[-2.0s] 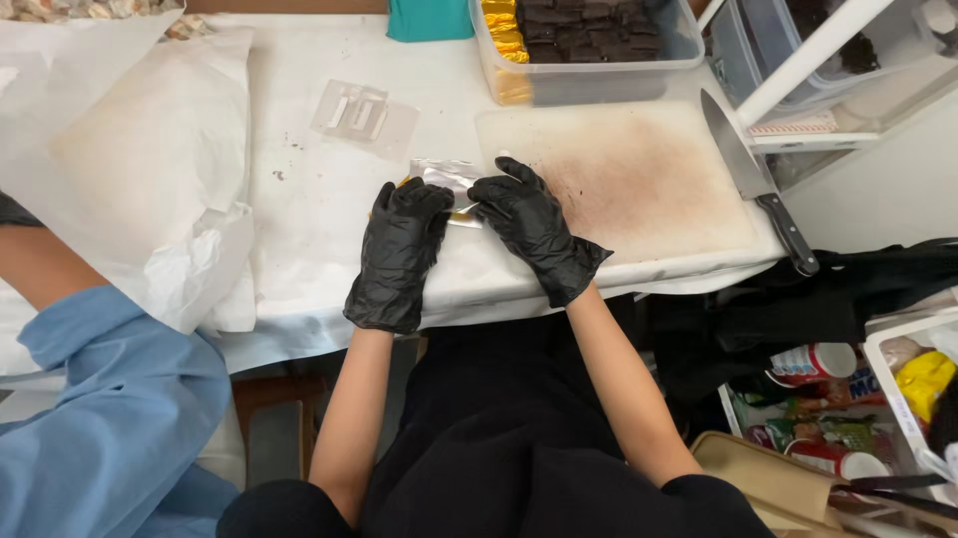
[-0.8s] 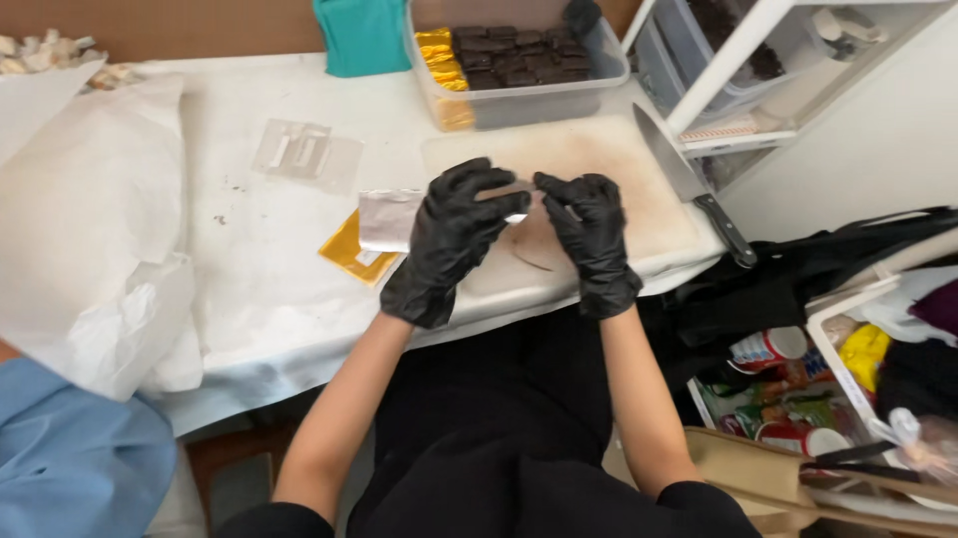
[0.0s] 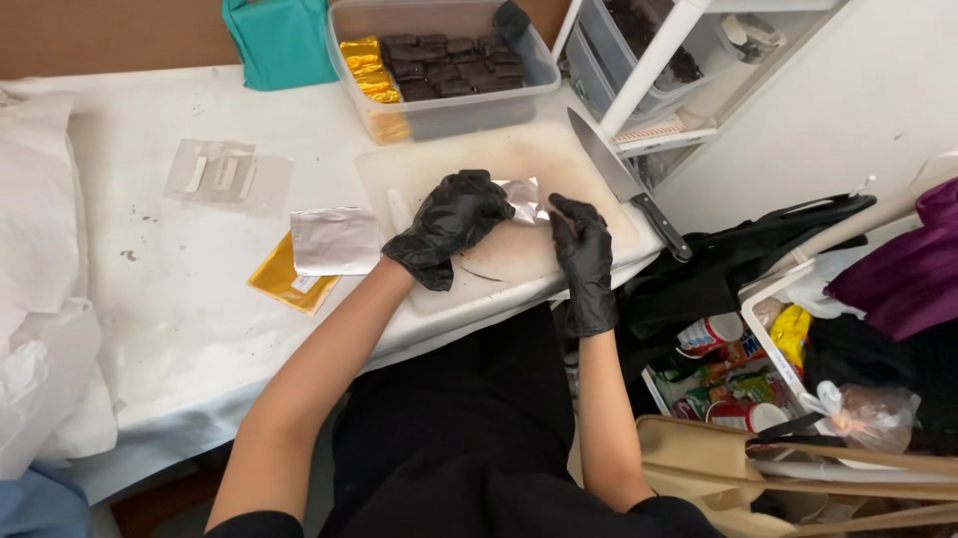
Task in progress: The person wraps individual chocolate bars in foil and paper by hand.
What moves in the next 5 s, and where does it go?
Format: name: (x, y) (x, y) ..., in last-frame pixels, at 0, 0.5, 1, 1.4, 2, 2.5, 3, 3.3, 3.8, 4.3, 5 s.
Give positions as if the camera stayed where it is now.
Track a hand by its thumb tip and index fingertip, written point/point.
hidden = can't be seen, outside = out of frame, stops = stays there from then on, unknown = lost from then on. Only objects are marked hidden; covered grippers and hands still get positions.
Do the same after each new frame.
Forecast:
small dark chocolate bar: hidden hidden hidden hidden hidden hidden hidden hidden hidden outside (521, 193)
left hand: (502, 210)/(511, 197) (510, 219)/(505, 185) (492, 208)/(507, 183) (490, 209)/(506, 183) (483, 207)/(505, 181) (490, 197)/(500, 168) (497, 188)/(493, 147) (487, 159)/(480, 133) (483, 143)/(477, 127) (485, 150)/(480, 129) (496, 191)/(501, 169)
right hand: (553, 211)/(552, 197) (522, 229)/(532, 195) (509, 216)/(514, 177) (506, 233)/(515, 174) (548, 201)/(537, 169) (555, 198)/(545, 167) (529, 124)/(524, 104) (452, 62)/(449, 54) (386, 44)/(384, 21) outside (539, 200)/(544, 182)

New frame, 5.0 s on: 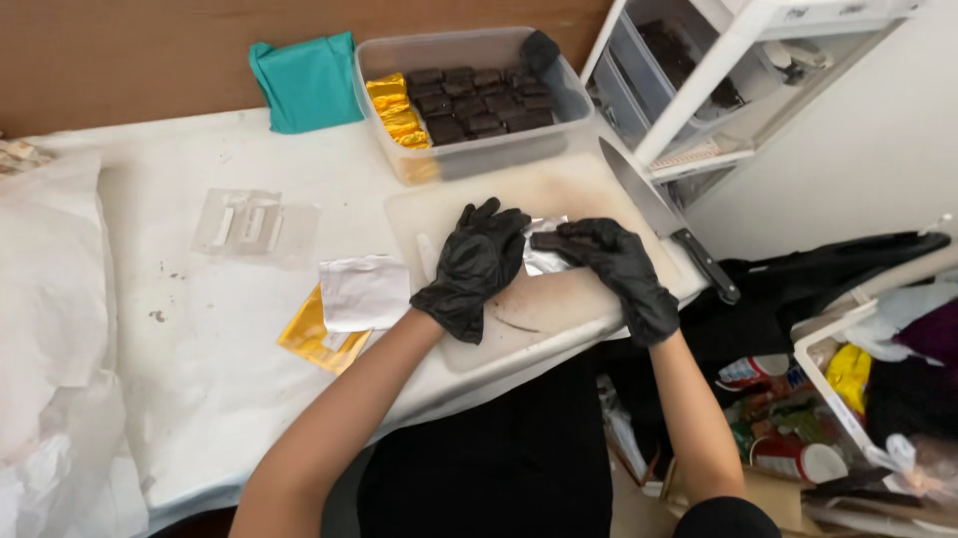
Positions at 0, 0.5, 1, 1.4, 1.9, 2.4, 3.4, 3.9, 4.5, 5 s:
left hand: (522, 238)/(527, 215) (525, 247)/(534, 222) (518, 237)/(529, 210) (510, 235)/(527, 211) (515, 250)/(534, 216) (521, 252)/(527, 211) (523, 240)/(529, 209) (538, 203)/(506, 178) (529, 214)/(526, 201) (547, 236)/(527, 185)
right hand: (568, 249)/(572, 229) (560, 268)/(570, 240) (554, 241)/(558, 209) (562, 229)/(561, 212) (537, 269)/(550, 236) (551, 262)/(558, 236) (555, 249)/(581, 244) (554, 266)/(567, 223) (555, 264)/(562, 235) (556, 264)/(567, 228)

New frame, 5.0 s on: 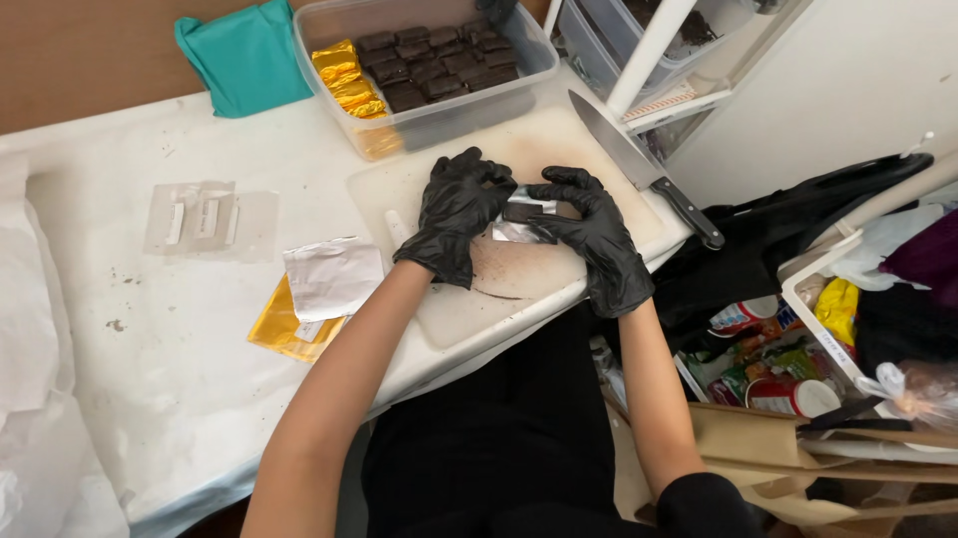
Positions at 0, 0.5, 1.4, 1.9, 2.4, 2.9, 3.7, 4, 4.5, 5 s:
left hand: (520, 199)/(494, 148) (519, 207)/(498, 156) (524, 217)/(516, 187) (532, 240)/(526, 203) (521, 225)/(522, 202) (524, 222)/(521, 208) (525, 213)/(523, 195) (523, 215)/(523, 192) (521, 216)/(523, 196) (524, 223)/(525, 199)
right hand: (528, 226)/(536, 187) (531, 226)/(535, 193) (523, 224)/(537, 182) (524, 213)/(539, 191) (547, 211)/(551, 186) (529, 216)/(544, 184) (519, 218)/(543, 182) (521, 223)/(543, 175) (521, 230)/(535, 182) (528, 227)/(537, 194)

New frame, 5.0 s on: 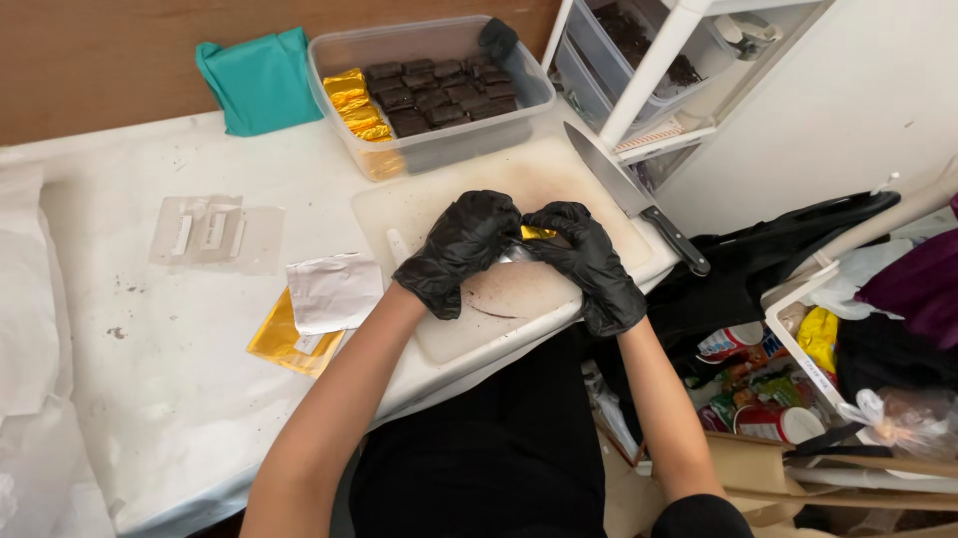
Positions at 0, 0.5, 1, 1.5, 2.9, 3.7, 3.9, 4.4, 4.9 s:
right hand: (525, 248)/(534, 217) (544, 248)/(540, 228) (530, 246)/(526, 221) (527, 244)/(526, 218) (543, 250)/(533, 235) (540, 253)/(544, 234) (539, 245)/(539, 233) (535, 243)/(536, 216) (524, 239)/(530, 214)

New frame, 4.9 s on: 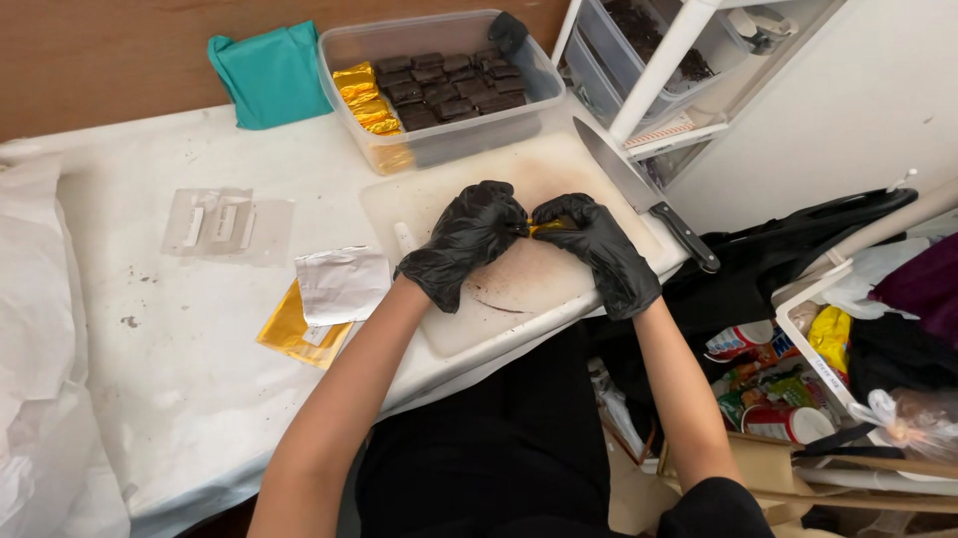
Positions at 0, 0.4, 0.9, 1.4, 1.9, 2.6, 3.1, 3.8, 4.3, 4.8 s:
left hand: (536, 227)/(531, 204) (528, 223)/(515, 203) (537, 224)/(523, 190) (532, 235)/(518, 191) (527, 228)/(522, 209) (519, 208)/(509, 178) (512, 202)/(502, 182) (539, 224)/(530, 199) (519, 238)/(532, 225) (518, 232)/(532, 216)
right hand: (533, 238)/(539, 213) (534, 241)/(540, 217) (531, 240)/(535, 217) (535, 239)/(539, 221) (534, 230)/(540, 215) (536, 210)/(539, 200) (538, 206)/(541, 193) (534, 223)/(539, 211) (542, 237)/(544, 221) (529, 241)/(541, 224)

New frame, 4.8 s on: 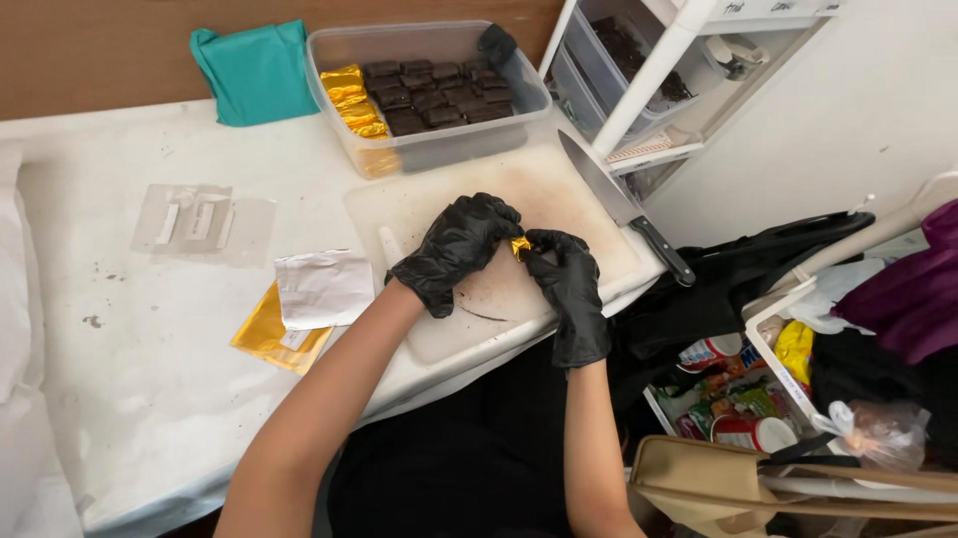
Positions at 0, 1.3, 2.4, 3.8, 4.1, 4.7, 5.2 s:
gold and silver foil wrapper: (519, 244) (516, 241) (523, 246) (524, 219) (525, 220) (528, 227) (524, 218)
left hand: (506, 241)/(520, 225) (523, 249)/(527, 233) (521, 256)/(525, 235) (523, 224)/(520, 211) stops
right hand: (517, 250)/(529, 234) (507, 239)/(522, 234) (530, 252)/(537, 251) (528, 218)/(536, 202) (537, 215)/(542, 200) (558, 219)/(557, 202) (535, 208)/(531, 202)

